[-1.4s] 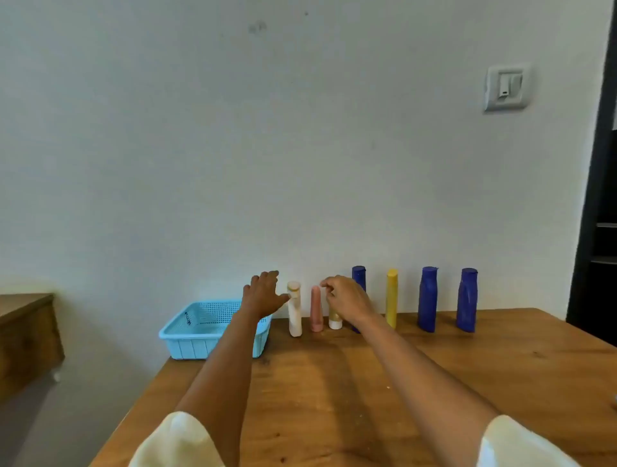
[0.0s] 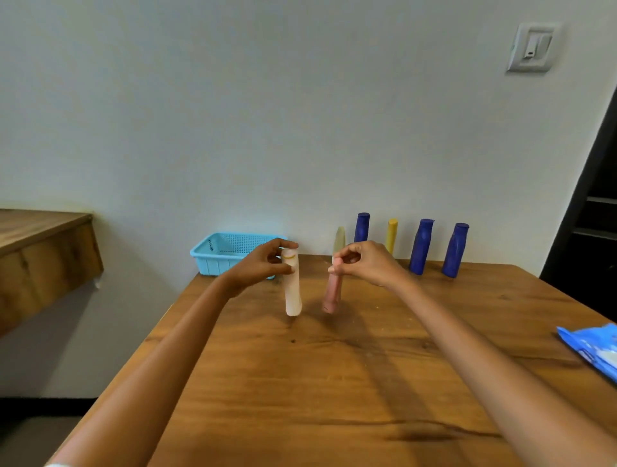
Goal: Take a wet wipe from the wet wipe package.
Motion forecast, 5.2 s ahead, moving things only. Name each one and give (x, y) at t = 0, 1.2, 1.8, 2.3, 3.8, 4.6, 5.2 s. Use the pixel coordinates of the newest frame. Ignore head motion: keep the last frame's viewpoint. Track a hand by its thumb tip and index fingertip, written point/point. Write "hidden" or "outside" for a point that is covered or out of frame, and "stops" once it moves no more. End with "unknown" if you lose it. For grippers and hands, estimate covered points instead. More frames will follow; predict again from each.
white bottle: (291, 283) (293, 303) stops
pink bottle: (334, 287) (339, 306) stops
blue wet wipe package: (596, 349) (596, 349) outside outside outside outside outside
left hand: (292, 266)/(299, 246) (441, 303)/(444, 285) (613, 374)/(595, 342) outside/(578, 323) (589, 350)/(563, 373) outside/(599, 362) (598, 354)/(588, 355)
right hand: (328, 267)/(333, 256) (431, 294)/(430, 294) outside (608, 365)/outside (613, 389)/(599, 371) outside outside

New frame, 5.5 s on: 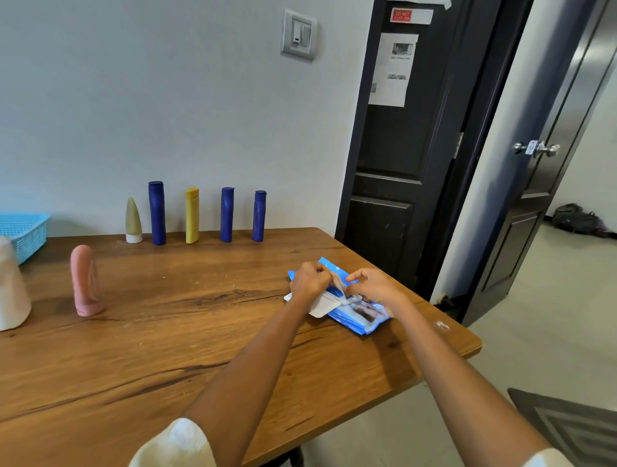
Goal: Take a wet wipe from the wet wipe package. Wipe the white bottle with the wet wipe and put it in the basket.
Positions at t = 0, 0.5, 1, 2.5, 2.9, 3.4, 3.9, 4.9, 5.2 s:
white bottle: (12, 287) (12, 287) (12, 287) (12, 287) (12, 287) (12, 287) (12, 287) (2, 283) outside
blue wet wipe package: (347, 299) (351, 305) (337, 297) (330, 291) (348, 284) (352, 276) stops
white wet wipe: (336, 282) (332, 270) (314, 246) (291, 260) (290, 268) (281, 258) (204, 221) (43, 199) (37, 195)
left hand: (327, 278)/(334, 282) (315, 260)/(321, 261) (295, 232)/(303, 230) (280, 240)/(286, 238) (279, 247)/(285, 245) (270, 234)/(276, 235) (198, 214)/(197, 211) (6, 272)/(11, 240) outside
right hand: (343, 294)/(345, 282) (339, 285)/(346, 298) (331, 290)/(343, 299) (323, 286)/(324, 292) (325, 277)/(333, 271) (289, 241)/(287, 241) (216, 208)/(213, 202) (33, 189)/(38, 178) (30, 175)/(29, 174)

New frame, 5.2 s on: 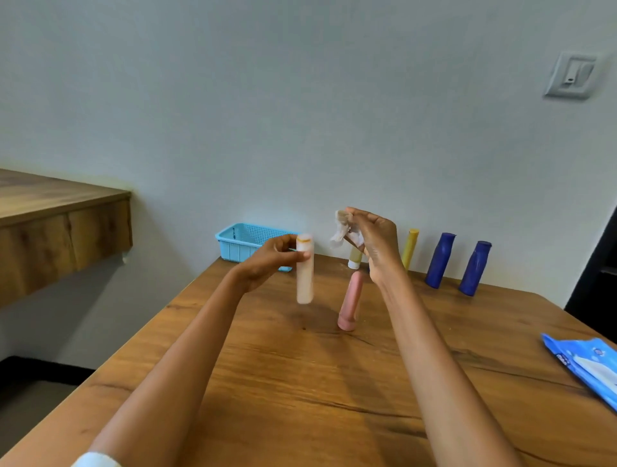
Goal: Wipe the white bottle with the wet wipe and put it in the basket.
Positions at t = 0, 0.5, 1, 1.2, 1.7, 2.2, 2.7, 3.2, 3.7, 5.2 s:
white bottle: (305, 270) (323, 212) (319, 211) (327, 213) (343, 200) (362, 216) (359, 210) (353, 209) (358, 190) (355, 190)
white wet wipe: (345, 229) (344, 190) (327, 206) (338, 184) (346, 184) (377, 205) (362, 181) (375, 207) (376, 190) (380, 212)
left hand: (309, 255)/(312, 244) (321, 188)/(332, 187) (311, 189)/(324, 188) (327, 188)/(333, 182) (335, 172)/(342, 156) (355, 185)/(359, 168) (349, 178)/(355, 163) (346, 179)/(349, 161) (346, 161)/(353, 146) (348, 160)/(346, 147)
right hand: (347, 214)/(343, 213) (351, 173)/(351, 163) (330, 191)/(327, 185) (341, 170)/(340, 160) (353, 178)/(347, 174) (379, 189)/(372, 186) (368, 180)/(366, 171) (368, 201)/(376, 181) (381, 181)/(376, 173) (381, 203)/(375, 196)

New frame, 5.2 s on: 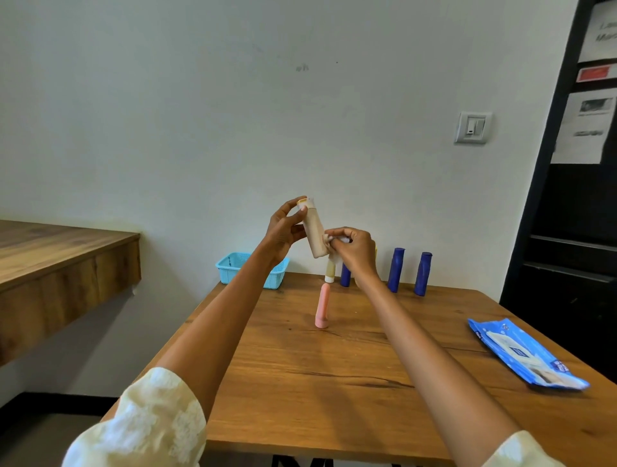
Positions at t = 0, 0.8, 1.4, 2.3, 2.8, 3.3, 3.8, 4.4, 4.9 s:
white bottle: (314, 228) (322, 238) (318, 237) (314, 240) (303, 237) (304, 239) (305, 245) (308, 254) (299, 258)
white wet wipe: (332, 242) (326, 222) (329, 222) (328, 225) (322, 263) (324, 266) (323, 245) (328, 244) (315, 253)
left hand: (308, 210)/(307, 200) (320, 216)/(313, 210) (308, 216)/(313, 206) (304, 218)/(309, 208) (294, 216)/(289, 210) (300, 220)/(286, 211) (314, 226)/(294, 219) (295, 237)/(292, 228) (300, 246)/(297, 236)
right hand: (331, 236)/(328, 231) (320, 221)/(323, 216) (328, 218)/(325, 214) (327, 219)/(324, 214) (325, 253)/(322, 248) (317, 258)/(321, 257) (313, 238)/(317, 230) (320, 238)/(325, 232) (312, 234)/(312, 232)

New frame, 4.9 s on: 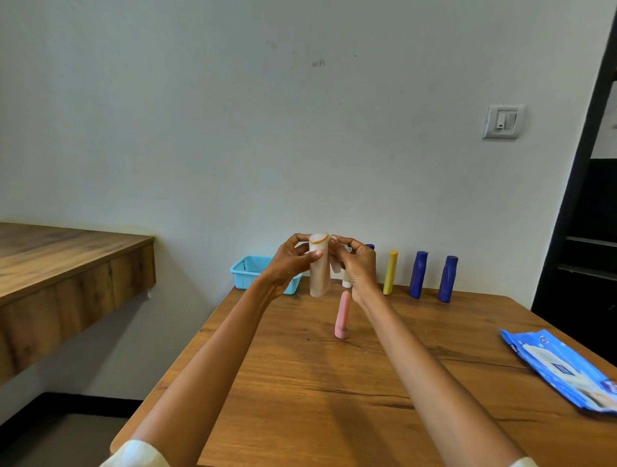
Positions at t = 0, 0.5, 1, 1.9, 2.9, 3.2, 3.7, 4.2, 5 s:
white bottle: (319, 266) (314, 277) (314, 273) (307, 264) (305, 256) (307, 259) (307, 252) (313, 267) (302, 254)
white wet wipe: (336, 260) (324, 263) (315, 252) (320, 268) (317, 266) (325, 271) (315, 249) (316, 246) (311, 288)
left hand: (320, 252)/(316, 241) (314, 258)/(309, 247) (309, 254)/(308, 242) (302, 246)/(299, 238) (305, 235)/(299, 228) (304, 237)/(296, 232) (303, 232)/(298, 224) (312, 245)/(309, 236) (305, 236)/(294, 223)
right hand: (333, 240)/(333, 237) (322, 250)/(322, 246) (316, 244)/(318, 242) (319, 258)/(317, 252) (308, 259)/(310, 255) (322, 263)/(321, 260) (314, 245)/(315, 237) (316, 243)/(317, 233) (312, 280)/(307, 275)

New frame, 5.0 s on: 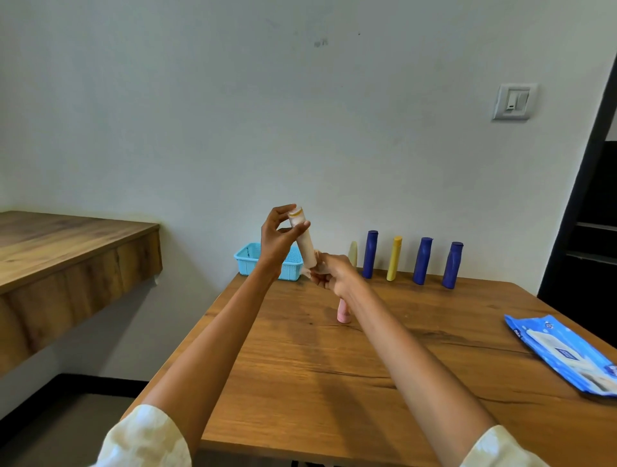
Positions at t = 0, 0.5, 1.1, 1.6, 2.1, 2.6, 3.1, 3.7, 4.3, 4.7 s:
white bottle: (304, 239) (306, 248) (300, 254) (291, 259) (293, 266) (292, 268) (292, 266) (290, 268) (282, 259) (278, 250)
white wet wipe: (313, 273) (316, 237) (306, 246) (300, 249) (306, 249) (305, 249) (299, 244) (300, 255) (297, 255) (291, 254)
left hand: (307, 221)/(295, 208) (307, 227)/(296, 217) (300, 232)/(289, 229) (287, 237)/(285, 227) (292, 249)/(296, 245) (285, 248)/(283, 243) (290, 248)/(285, 243) (290, 250)/(286, 243) (279, 243)/(276, 240) (272, 234)/(268, 234)
right hand: (313, 265)/(309, 260) (312, 233)/(312, 226) (298, 241)/(305, 235) (293, 247)/(296, 239) (305, 239)/(306, 230) (302, 244)/(300, 236) (296, 240)/(296, 232) (304, 252)/(298, 246) (296, 254)/(304, 237) (289, 262)/(302, 244)

